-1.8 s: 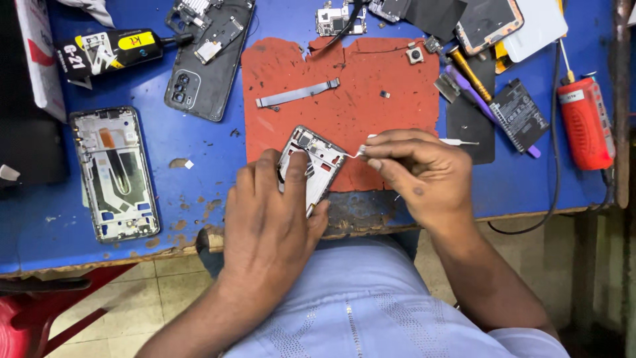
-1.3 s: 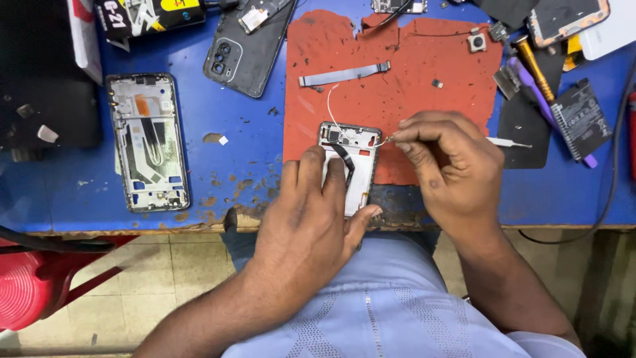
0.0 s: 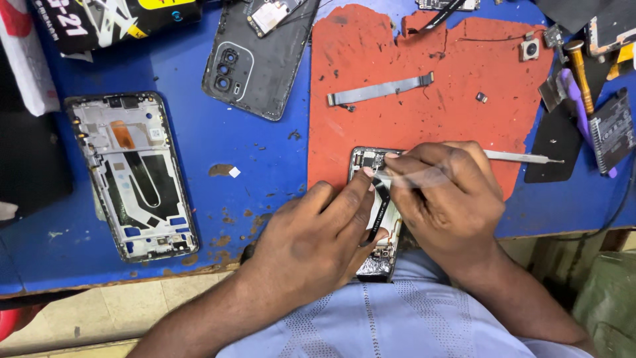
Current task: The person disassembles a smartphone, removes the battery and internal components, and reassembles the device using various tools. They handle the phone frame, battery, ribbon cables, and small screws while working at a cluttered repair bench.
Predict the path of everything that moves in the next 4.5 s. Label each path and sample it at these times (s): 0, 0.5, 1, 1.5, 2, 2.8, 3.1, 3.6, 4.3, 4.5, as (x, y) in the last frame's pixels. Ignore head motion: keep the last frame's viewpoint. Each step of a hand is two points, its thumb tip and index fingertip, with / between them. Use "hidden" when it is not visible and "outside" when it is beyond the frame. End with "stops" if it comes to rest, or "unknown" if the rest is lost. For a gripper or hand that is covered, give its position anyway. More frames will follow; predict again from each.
thin white antenna cable: (402, 179) (406, 192) (361, 142) (361, 184) (356, 191) (353, 191) (349, 198) (352, 195) (352, 176) (350, 171)
left hand: (371, 245)/(367, 193) (367, 248)/(367, 196) (365, 248)/(365, 196) (365, 249)/(365, 200) (363, 248)/(362, 202) (356, 227)/(373, 193) (355, 223)/(373, 187) (357, 223)/(369, 190) (362, 235)/(383, 180) (364, 230)/(384, 173)
right hand: (394, 169)/(397, 157) (393, 172)/(398, 162) (392, 163)/(400, 156) (390, 164)/(399, 157) (386, 166)/(400, 159) (386, 154)/(405, 149) (417, 140)/(425, 136) (399, 181)/(395, 162) (447, 152)/(447, 146) (435, 166)/(435, 160)

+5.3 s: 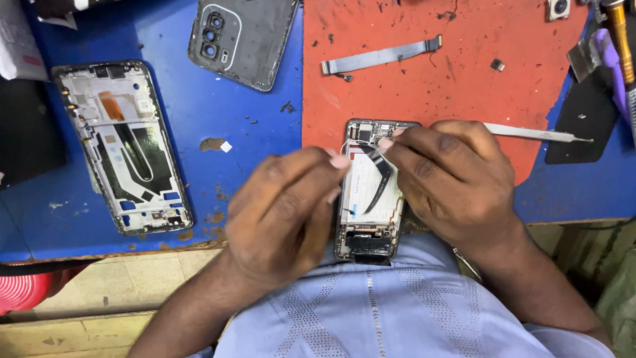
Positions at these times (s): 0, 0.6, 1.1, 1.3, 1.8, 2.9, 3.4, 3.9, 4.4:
thin white antenna cable: (350, 142) (344, 150) (349, 157) (349, 156) (400, 165) (412, 160) (381, 172) (354, 181) (331, 190)
black ribbon cable: (384, 177) (384, 177) (384, 177) (384, 177) (364, 165) (341, 107) (387, 84) (391, 69) (377, 94)
left hand: (334, 178)/(345, 145) (339, 163)/(343, 140) (344, 167)/(347, 142) (345, 170)/(346, 144) (352, 187)/(364, 159) (354, 123)/(337, 119) (388, 92)/(368, 86) (391, 77)/(375, 70) (366, 96)/(359, 82)
right hand: (392, 154)/(383, 135) (391, 155)/(382, 136) (385, 153)/(382, 137) (388, 156)/(384, 140) (372, 191)/(379, 137) (398, 162)/(400, 148) (366, 194)/(363, 167) (400, 169)/(373, 154) (391, 172)/(361, 154)

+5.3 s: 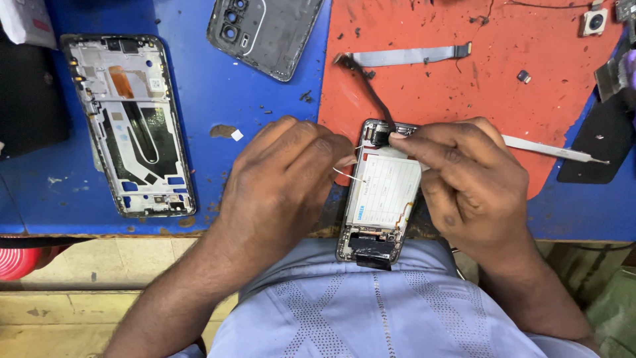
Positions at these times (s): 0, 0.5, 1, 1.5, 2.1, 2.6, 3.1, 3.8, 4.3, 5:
thin white antenna cable: (335, 167) (336, 167) (340, 168) (339, 169) (338, 167) (343, 165) (346, 157) stops
black ribbon cable: (372, 92) (374, 129) (385, 120) (357, 141) (367, 146) (363, 147) (367, 135) (381, 97) stops
left hand: (334, 165)/(343, 150) (338, 165)/(343, 151) (334, 171)/(345, 153) (337, 171)/(346, 152) (337, 165)/(345, 149) (339, 169)/(347, 143) (346, 157)/(349, 131) (340, 160)/(350, 135) (340, 162)/(349, 140) (340, 164)/(348, 143)
right hand: (426, 166)/(403, 136) (419, 168)/(405, 162) (425, 161)/(409, 154) (418, 159)/(401, 149) (429, 153)/(404, 140) (419, 156)/(393, 144) (412, 179)/(392, 167) (412, 165)/(382, 151) (416, 169)/(386, 150) (405, 168)/(384, 146)

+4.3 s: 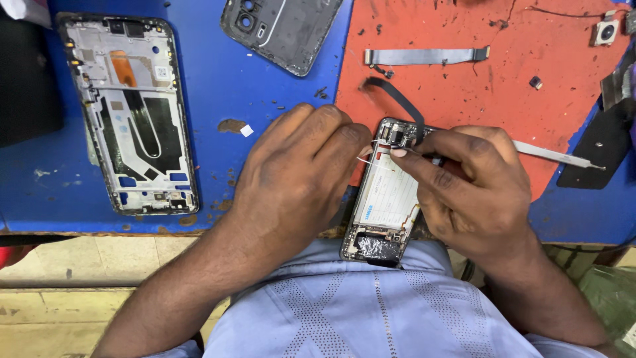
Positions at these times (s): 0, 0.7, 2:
left hand: (351, 160)/(363, 137) (351, 161)/(362, 141) (363, 153)/(366, 134)
right hand: (424, 170)/(398, 149) (413, 168)/(396, 146) (405, 167)/(389, 146)

